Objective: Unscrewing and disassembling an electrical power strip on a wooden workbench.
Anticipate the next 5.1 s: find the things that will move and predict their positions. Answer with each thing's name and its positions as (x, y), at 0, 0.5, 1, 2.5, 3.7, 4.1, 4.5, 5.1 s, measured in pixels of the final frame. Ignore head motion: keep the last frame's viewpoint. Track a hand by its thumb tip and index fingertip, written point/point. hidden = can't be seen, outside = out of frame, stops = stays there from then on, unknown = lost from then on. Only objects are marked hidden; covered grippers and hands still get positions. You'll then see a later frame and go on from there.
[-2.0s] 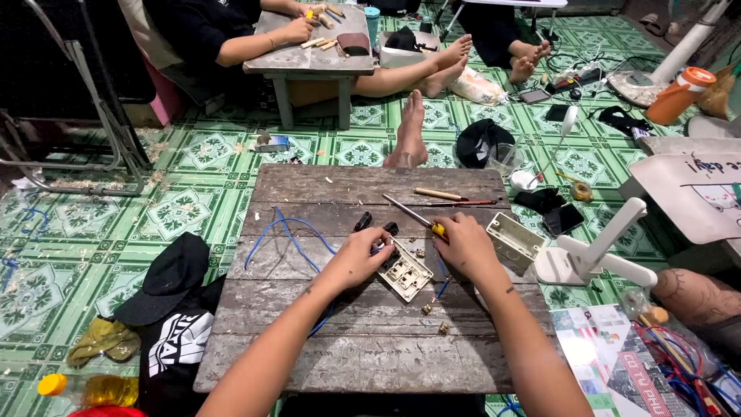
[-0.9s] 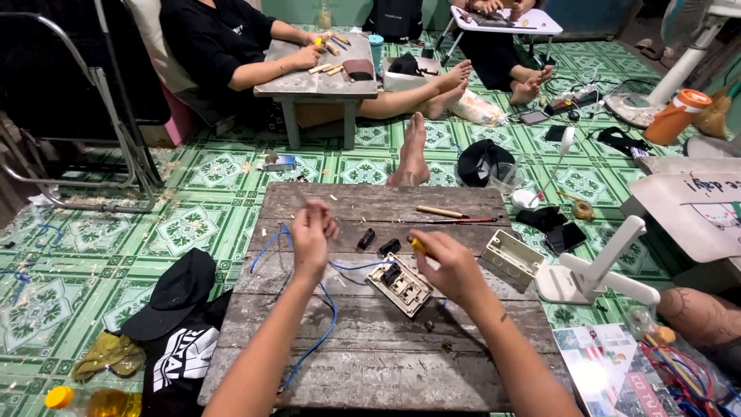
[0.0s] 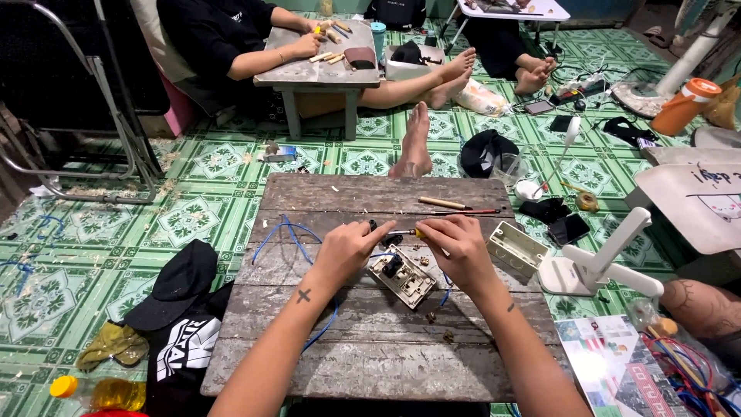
yellow and red handled screwdriver: (416, 232) (415, 234) (405, 238) (461, 299) stops
left hand: (376, 234)/(391, 224) (372, 242)/(396, 229) (390, 251)/(400, 224) (398, 265)/(401, 250) stops
right hand: (424, 235)/(415, 226) (423, 235)/(416, 230) (420, 238)/(412, 235) (477, 317)/(476, 299) stops

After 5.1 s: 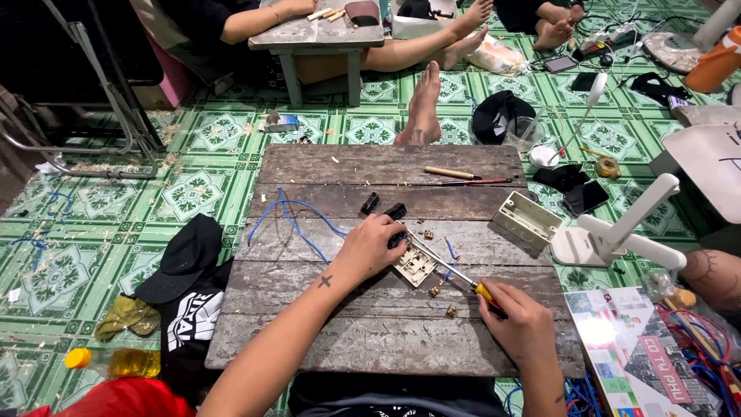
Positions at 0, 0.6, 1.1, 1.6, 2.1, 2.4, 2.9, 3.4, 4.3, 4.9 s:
right hand: (481, 298)/(483, 281) (482, 299)/(483, 282) (483, 298)/(484, 281) (482, 298)/(483, 282) (482, 297)/(482, 281) (480, 297)/(481, 280) (480, 298)/(480, 280) (476, 303)/(482, 275) (481, 300)/(491, 277) (473, 312)/(484, 276)

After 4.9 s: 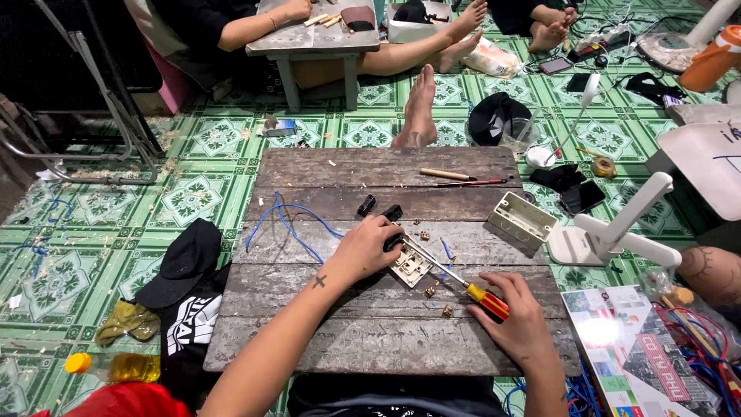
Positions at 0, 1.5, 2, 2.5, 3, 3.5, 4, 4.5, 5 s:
right hand: (470, 312)/(480, 276) (479, 312)/(476, 288) (474, 309)/(478, 295) (475, 308)/(479, 292) (474, 306)/(480, 295) (473, 305)/(479, 289) (469, 309)/(480, 297) (472, 305)/(479, 289) (472, 305)/(478, 286)

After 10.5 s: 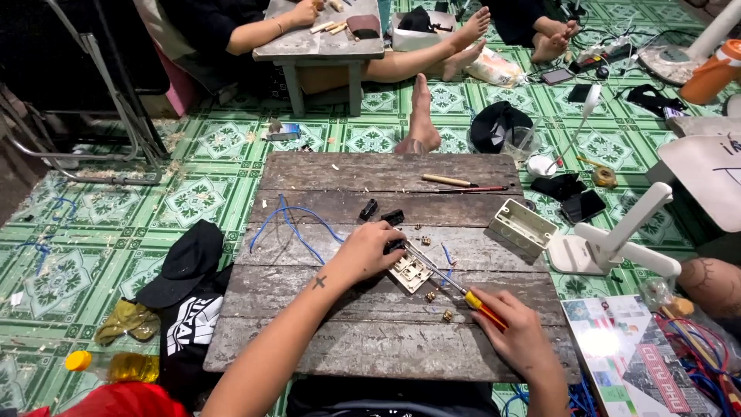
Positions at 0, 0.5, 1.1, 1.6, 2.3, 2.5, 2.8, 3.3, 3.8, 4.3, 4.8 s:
yellow and red handled screwdriver: (460, 290) (461, 290) (462, 290) (464, 293) (465, 292) (480, 296) (493, 269) (457, 238) (470, 247) stops
cream power strip socket plate: (408, 269) (406, 269) (410, 269) (410, 270) (410, 270) (410, 268) (413, 262) (412, 262) (402, 259) (398, 255) (395, 250)
blue wire: (313, 251) (313, 251) (313, 251) (313, 251) (313, 251) (313, 251) (313, 251) (313, 251) (313, 251) (313, 251) (333, 275)
blue wire: (301, 210) (301, 210) (301, 210) (301, 210) (301, 210) (301, 210) (301, 210) (301, 210) (296, 210) (325, 192) (311, 205)
left hand: (405, 253)/(404, 238) (404, 253)/(405, 239) (408, 254)/(406, 239) (408, 256)/(405, 240) (407, 256)/(405, 239) (406, 255)/(404, 239) (400, 243)/(401, 231) (395, 244)/(392, 243) (393, 245)/(393, 243) (355, 221)/(363, 213) (323, 284)/(332, 274)
right hand: (474, 320)/(471, 286) (473, 321)/(470, 288) (478, 315)/(471, 286) (477, 319)/(471, 288) (480, 308)/(472, 289) (498, 317)/(490, 292) (499, 285)/(499, 263) (451, 255)/(454, 232) (404, 280)/(404, 242) (398, 277)/(405, 244) (392, 268)/(399, 234)

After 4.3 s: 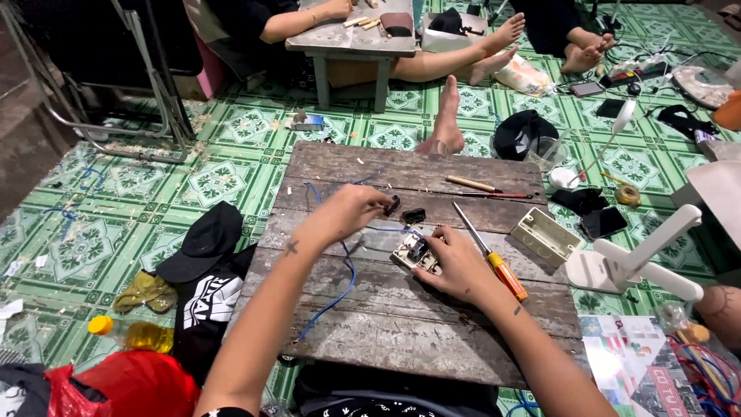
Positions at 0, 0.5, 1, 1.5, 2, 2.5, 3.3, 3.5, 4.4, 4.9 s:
blue wire: (348, 257) (356, 264) (388, 246) (406, 222) (399, 208) (396, 207) (409, 192) (417, 181) (418, 176) (436, 176)
blue wire: (352, 184) (337, 195) (337, 195) (337, 195) (337, 195) (337, 195) (338, 190) (343, 198) stops
left hand: (378, 214)/(386, 208) (341, 273)/(350, 264) (371, 253)/(371, 251) (377, 222)/(377, 225) (360, 231)/(363, 218) (351, 249)/(340, 225) (407, 257)/(410, 234) (406, 257)/(414, 241) (423, 265)/(431, 263) (424, 259)/(430, 261)
right hand: (415, 273)/(424, 242) (409, 264)/(419, 232) (423, 252)/(417, 245) (431, 263)/(420, 284) (433, 265)/(426, 273) (435, 258)/(429, 266) (431, 257)/(427, 251) (432, 256)/(430, 251) (430, 255)/(430, 248) (429, 251)/(430, 245)

